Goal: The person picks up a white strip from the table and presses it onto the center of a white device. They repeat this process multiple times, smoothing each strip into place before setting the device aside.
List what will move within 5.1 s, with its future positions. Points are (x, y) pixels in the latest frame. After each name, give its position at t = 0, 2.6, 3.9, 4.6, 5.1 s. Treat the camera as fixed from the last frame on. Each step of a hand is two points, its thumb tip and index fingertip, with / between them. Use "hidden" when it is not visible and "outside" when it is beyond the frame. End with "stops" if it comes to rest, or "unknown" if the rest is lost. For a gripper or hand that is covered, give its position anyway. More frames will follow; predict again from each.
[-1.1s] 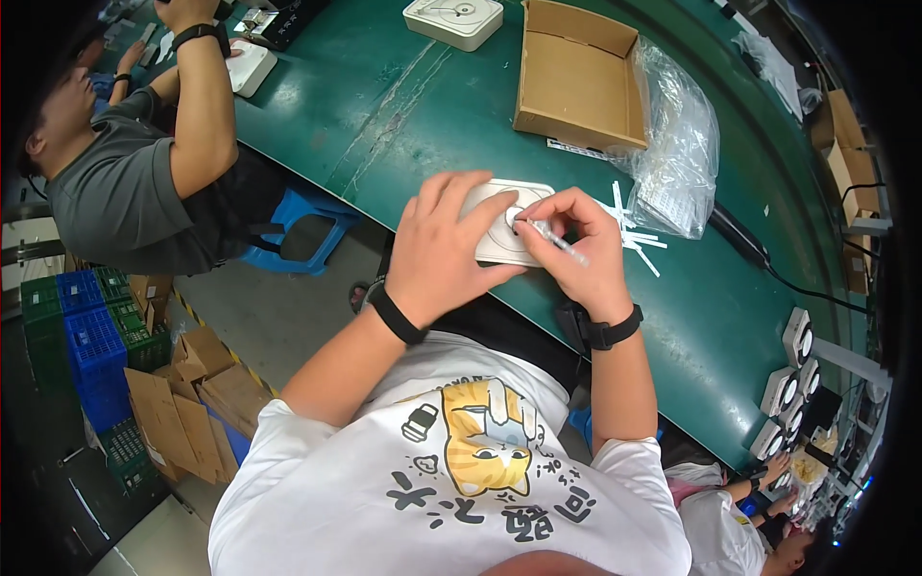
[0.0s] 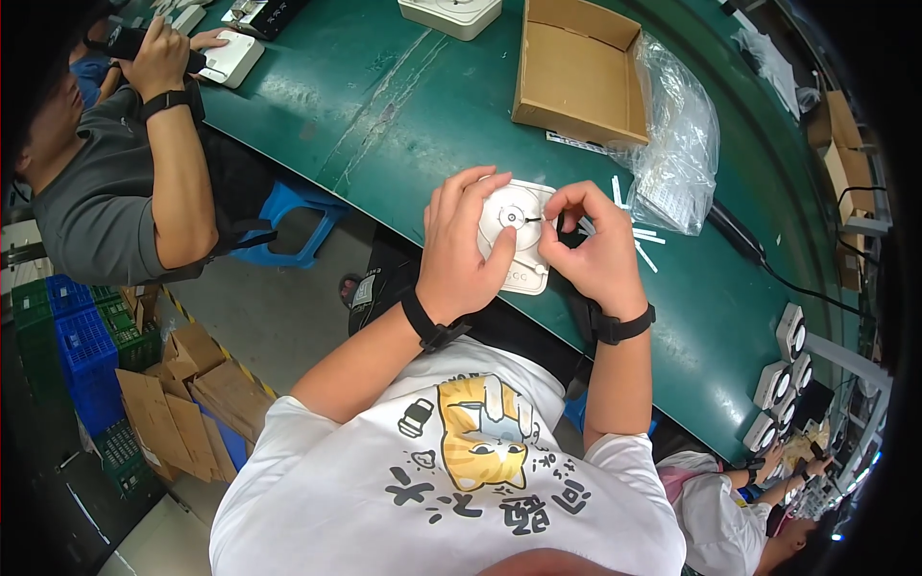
thin white adhesive strip: (553, 220) (576, 218) (471, 195) hidden hidden
left hand: (507, 232)/(504, 178) (509, 231)/(499, 175) (487, 203)/(482, 192) (506, 281)/(510, 207) (512, 284)/(510, 202)
right hand: (542, 228)/(545, 209) (542, 220)/(554, 200) (542, 223)/(528, 205) (537, 236)/(523, 218) (539, 238)/(549, 226)

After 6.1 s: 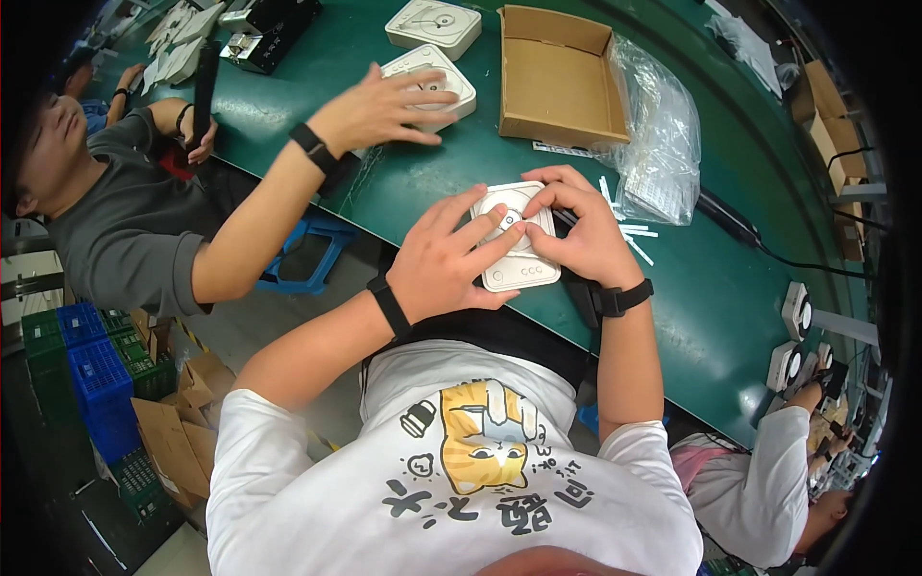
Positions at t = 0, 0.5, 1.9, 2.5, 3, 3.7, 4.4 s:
white square device: (514, 235) (497, 227) (613, 264) (727, 326) stops
white square device: (429, 84) (429, 84) (429, 84) (439, 142) (462, 191) (497, 193) (497, 193)
thin white adhesive strip: hidden hidden hidden hidden (597, 201) (555, 207) (532, 212)
left hand: (503, 284)/(517, 231) (490, 235)/(487, 231) (413, 141)/(407, 94) (444, 179)/(433, 121) (451, 212)/(439, 177) (507, 203)/(498, 191) (517, 224)/(508, 212)
right hand: (527, 229)/(535, 212) (515, 233)/(525, 212) (581, 299)/(645, 240) (608, 236)/(614, 224) (575, 197)/(580, 189) (536, 208)/(534, 195) (532, 215)/(532, 216)

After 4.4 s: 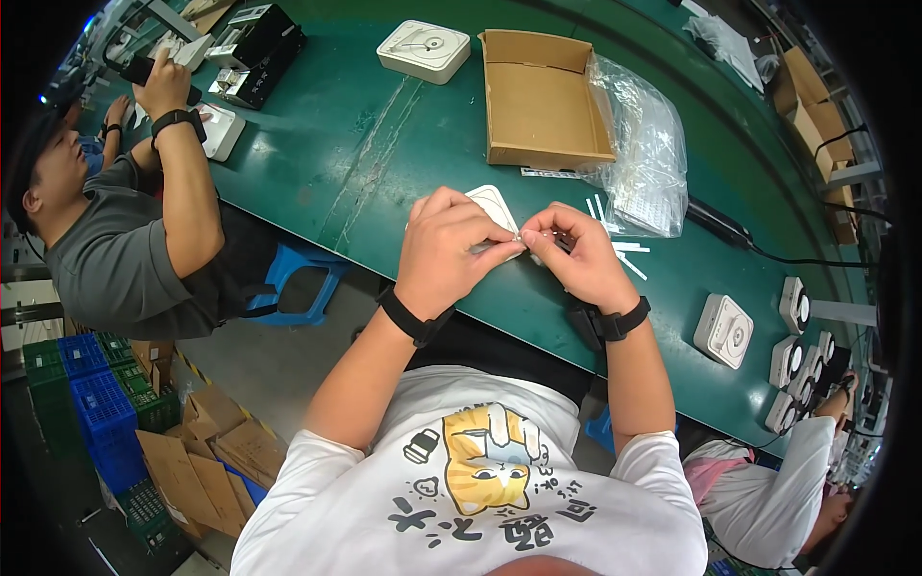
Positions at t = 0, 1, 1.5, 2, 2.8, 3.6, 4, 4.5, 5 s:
white square device: (484, 219) (484, 219) (484, 219) (484, 219) (484, 219) (484, 219) (493, 252) (508, 257) (511, 256)
thin white adhesive strip: (524, 236) (532, 238) (527, 226) (518, 224) (514, 222) (538, 208) (526, 230) (542, 227) (570, 229)
left hand: (510, 249)/(502, 238) (501, 250)/(500, 243) (496, 236)/(498, 230) (493, 230)/(494, 224) (493, 231)/(489, 226) (493, 230)/(489, 225) (498, 292)/(495, 238) (510, 266)/(504, 234) (509, 266)/(505, 236)
right hand: (524, 238)/(525, 240) (518, 241)/(516, 241) (511, 231)/(509, 230) (509, 226)/(508, 226) (505, 223)/(505, 226) (521, 218)/(517, 210) (503, 247)/(509, 233) (523, 248)/(528, 235) (532, 246)/(537, 237)

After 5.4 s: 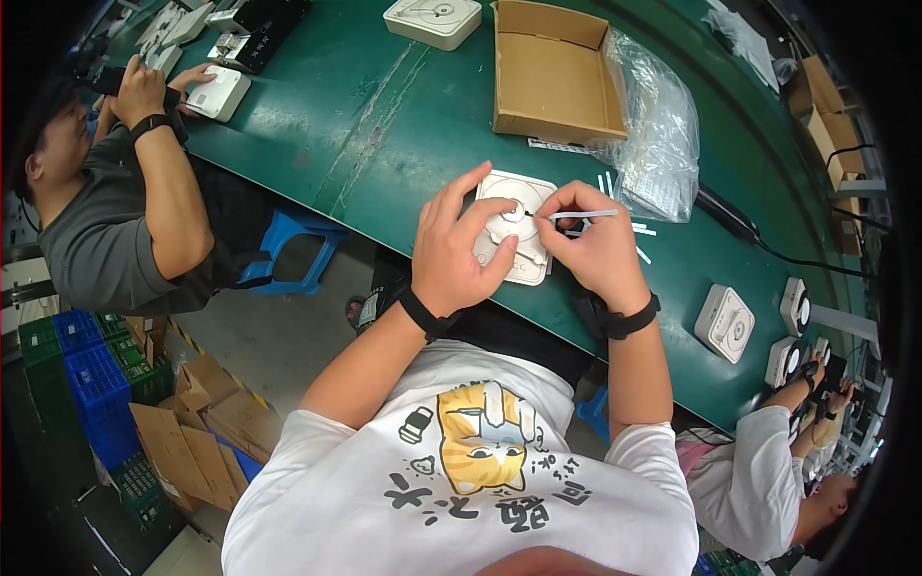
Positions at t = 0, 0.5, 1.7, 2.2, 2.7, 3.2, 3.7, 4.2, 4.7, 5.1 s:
thin white adhesive strip: (579, 215) (569, 215) (497, 180) (476, 196) hidden hidden hidden hidden hidden hidden
left hand: (510, 239)/(508, 208) (508, 237)/(507, 207) (508, 195)/(505, 181) (480, 206)/(478, 194) (502, 272)/(499, 209) (504, 272)/(499, 197) (511, 280)/(501, 202) (510, 277)/(509, 222) (498, 239)/(496, 191) (505, 220)/(502, 172)
right hand: (539, 222)/(546, 215) (536, 220)/(542, 212) (532, 211)/(530, 191) (530, 220)/(516, 202) (524, 228)/(510, 207) (498, 244)/(510, 236) (535, 233)/(544, 225) (525, 222)/(535, 209) (523, 222)/(527, 201) (523, 220)/(528, 202)

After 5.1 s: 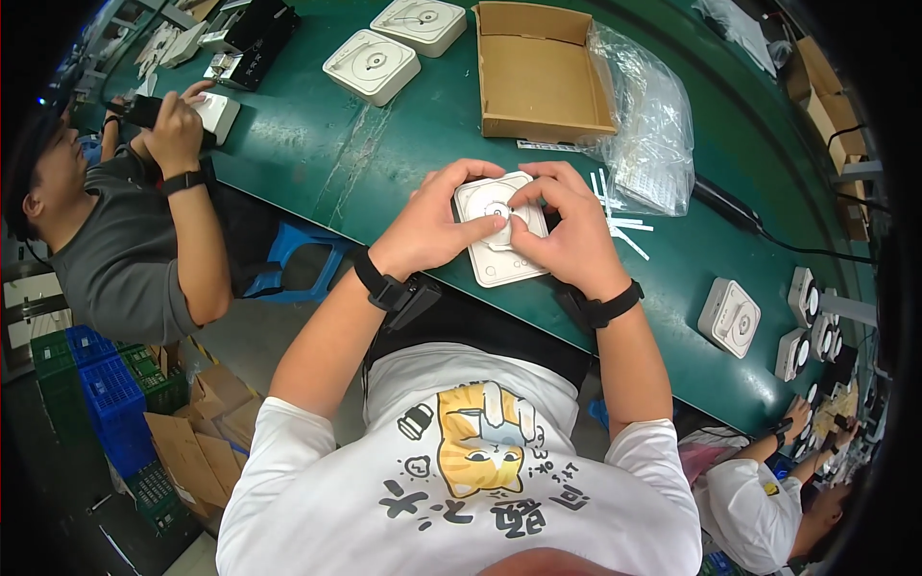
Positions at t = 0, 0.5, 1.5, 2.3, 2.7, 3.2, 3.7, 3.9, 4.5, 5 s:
white square device: (503, 230) (508, 229) (470, 228) (471, 233) (460, 244) (475, 252) (680, 303) (701, 306) (716, 304) (716, 304)
white square device: (372, 66) (372, 66) (372, 66) (372, 66) (372, 66) (372, 66) (372, 67) (377, 92) (459, 216) (470, 216)
thin white adhesive strip: hidden hidden hidden hidden hidden hidden hidden hidden (584, 198) (589, 175)
left hand: (499, 224)/(495, 177) (506, 221)/(503, 173) (465, 241)/(463, 218) (464, 245)/(458, 245) (465, 238)/(465, 211) (464, 205)/(464, 190) (380, 124)/(370, 87) (394, 157)/(389, 107) (457, 250)/(453, 192) (468, 229)/(459, 218)
right hand: (516, 224)/(520, 205) (520, 223)/(525, 208) (490, 233)/(513, 215) (491, 234)/(513, 224) (492, 235)/(513, 224) (470, 289)/(480, 209) (641, 314)/(704, 289) (670, 315)/(718, 303) (571, 198)/(577, 188) (580, 180)/(592, 174)

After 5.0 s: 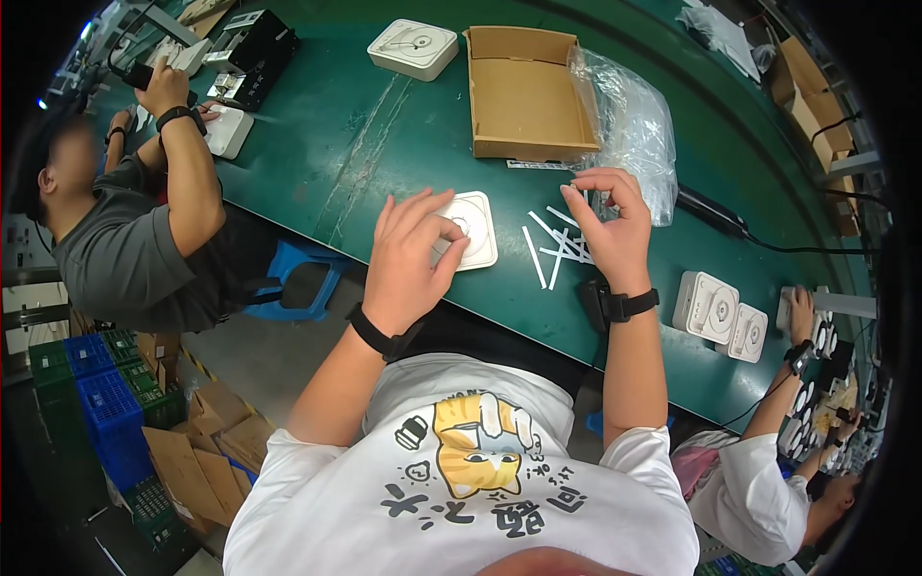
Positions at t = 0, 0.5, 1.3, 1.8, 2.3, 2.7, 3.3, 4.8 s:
thin white adhesive strip: (575, 187) (505, 251) (497, 238) (498, 238) (494, 241) (497, 238) stops
left hand: (460, 244)/(451, 233) (469, 243)/(461, 234) (479, 245)/(482, 239) (480, 244)/(480, 241) (479, 244)/(482, 239) (484, 243)/(486, 236) stops
right hand: (567, 193)/(578, 186) (508, 252)/(508, 240) (508, 246)/(505, 236) (509, 245)/(502, 237) (510, 246)/(503, 238) (511, 242)/(505, 233) (514, 241)/(513, 231) (510, 238)/(512, 230)

